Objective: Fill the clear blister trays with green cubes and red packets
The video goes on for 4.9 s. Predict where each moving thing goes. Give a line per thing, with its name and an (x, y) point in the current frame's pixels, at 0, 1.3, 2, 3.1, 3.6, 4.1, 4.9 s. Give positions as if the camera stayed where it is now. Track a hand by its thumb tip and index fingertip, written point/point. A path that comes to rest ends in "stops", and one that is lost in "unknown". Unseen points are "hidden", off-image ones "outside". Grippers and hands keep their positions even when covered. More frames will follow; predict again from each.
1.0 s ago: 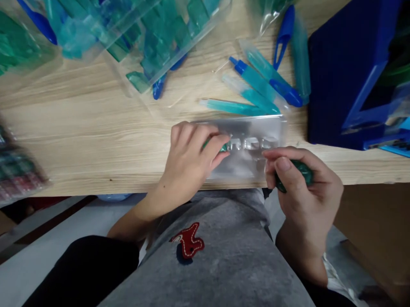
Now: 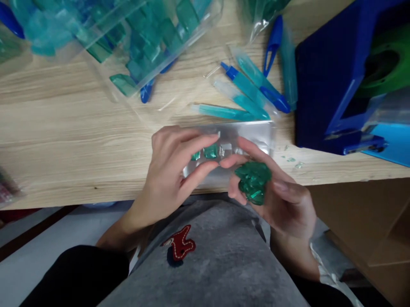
handful of green cubes: (254, 181) (268, 197) hidden hidden (256, 190) (248, 203) (303, 243)
green cube: hidden (231, 175) (226, 140) (227, 150) stops
left hand: (218, 162)/(226, 144) (222, 182)/(224, 189) (185, 170)/(188, 170) (191, 165)/(190, 168) (153, 159)/(153, 154) unknown
right hand: (266, 178)/(237, 141) (244, 189)/(242, 185) (237, 151)/(222, 147) (235, 161)/(222, 160) (276, 138)/(236, 152) (237, 201)/(218, 147) (255, 228)/(263, 221)

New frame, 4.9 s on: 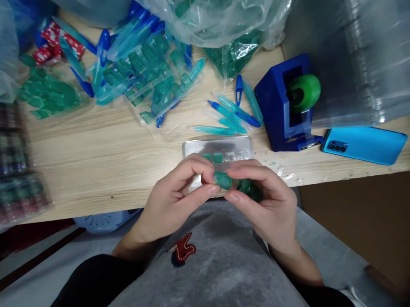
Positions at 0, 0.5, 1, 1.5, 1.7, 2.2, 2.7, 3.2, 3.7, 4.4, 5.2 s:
handful of green cubes: (250, 189) (251, 200) (246, 184) (242, 173) (241, 169) (247, 190) (255, 219) (262, 198) (265, 201) (269, 206) (274, 213)
green cube: (222, 180) (221, 181) (241, 162) (228, 156) (233, 158) stops
green cube: hidden hidden hidden hidden hidden (233, 190) (234, 193) (236, 184) (240, 193) (236, 206) (237, 201)
left hand: (218, 184)/(214, 186) (218, 188)/(218, 187) (203, 176)/(201, 181) (196, 173)/(202, 174) (206, 177)/(213, 175) (224, 185)/(230, 185) (219, 185)/(228, 186) (228, 183)/(235, 189) (232, 190)/(230, 195) (236, 205)/(223, 203) (226, 197)/(221, 201)
right hand: (225, 189)/(225, 176) (225, 191)/(216, 174) (245, 168)/(236, 158) (233, 162)/(226, 147) (237, 175)/(232, 146) (235, 196)/(228, 171) (241, 195)/(243, 197) (230, 195)/(233, 176) (239, 198)/(240, 193) (234, 209)/(233, 199) (246, 195)/(241, 204)

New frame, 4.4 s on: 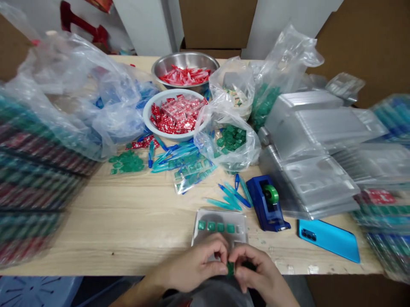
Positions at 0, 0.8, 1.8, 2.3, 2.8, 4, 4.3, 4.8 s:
handful of green cubes: (253, 269) (255, 270) (261, 272) (272, 278) (276, 275) (260, 256) (248, 239) (244, 243)
green cube: (231, 269) (232, 260) (235, 270) (248, 274) (247, 275) (204, 206) (128, 158) hidden
left hand: (231, 266)/(221, 266) (225, 256)/(221, 260) (230, 265)/(230, 262) (240, 275)/(237, 278) (249, 273)/(231, 275) (194, 204)/(189, 202) (120, 158)/(125, 156) (212, 222)/(218, 221)
right hand: (230, 268)/(228, 266) (238, 256)/(235, 260) (239, 264)/(245, 249) (251, 272)/(259, 261) (257, 268)/(267, 256) (252, 239)/(249, 237) (247, 243)/(246, 232) (239, 247)/(241, 231)

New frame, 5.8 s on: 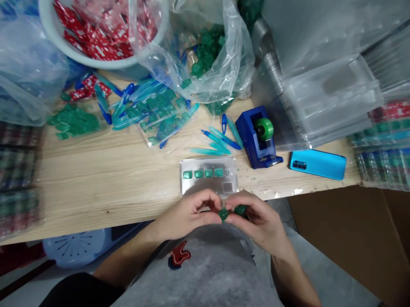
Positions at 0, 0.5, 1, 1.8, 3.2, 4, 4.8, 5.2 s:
green cube: (224, 214) (223, 211) (228, 226) (223, 219) (234, 217) (229, 172) (229, 172) hidden
left hand: (221, 217)/(217, 213) (220, 213)/(214, 214) (225, 214)/(214, 215) (220, 213)/(214, 214) (230, 208)/(229, 201) (218, 183)/(219, 181) (205, 197)/(206, 202) unknown
right hand: (226, 222)/(224, 207) (228, 217)/(223, 213) (231, 229)/(233, 229) (225, 218)/(232, 217) (239, 217)/(240, 218) (229, 176)/(224, 167) (231, 176)/(229, 162) (249, 180)/(247, 163)

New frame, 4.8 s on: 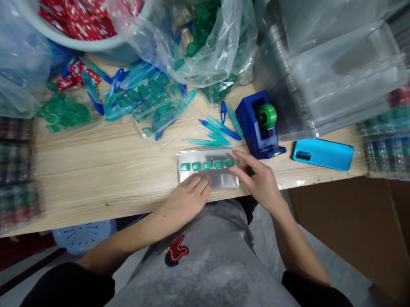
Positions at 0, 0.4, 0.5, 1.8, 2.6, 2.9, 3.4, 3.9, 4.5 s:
clear blister tray: (207, 170) hidden hidden (140, 84) stops
green cube: hidden (255, 169) (253, 169) (225, 179) (217, 183) (227, 185) (235, 186) (217, 187) (184, 164)
right hand: (231, 167)/(229, 152) (250, 171)/(248, 153) (249, 171)/(247, 155) (223, 184)/(231, 178) (219, 185)/(219, 181) (230, 189)/(222, 186) (243, 188)/(243, 188) (219, 186)/(221, 185) (226, 167)/(225, 161)

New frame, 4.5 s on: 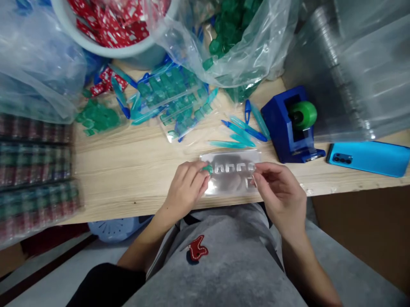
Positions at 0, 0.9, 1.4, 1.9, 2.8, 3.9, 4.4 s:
handful of green cubes: hidden hidden hidden (224, 12) (272, 179) (247, 187) (251, 191)
green cube: hidden hidden hidden hidden (228, 172) (182, 173) (219, 189)
left hand: (205, 174)/(210, 176) (212, 177)/(219, 169) (185, 171)/(193, 167) (175, 172)/(185, 166) (222, 175)/(228, 164) (175, 161)/(188, 167) (216, 199)/(216, 172)
right hand: (255, 175)/(254, 168) (237, 32)/(220, 36) (230, 58)/(226, 28) (218, 27)/(211, 8) (255, 185)/(256, 161) (234, 190)/(232, 182) (227, 196)/(227, 186)

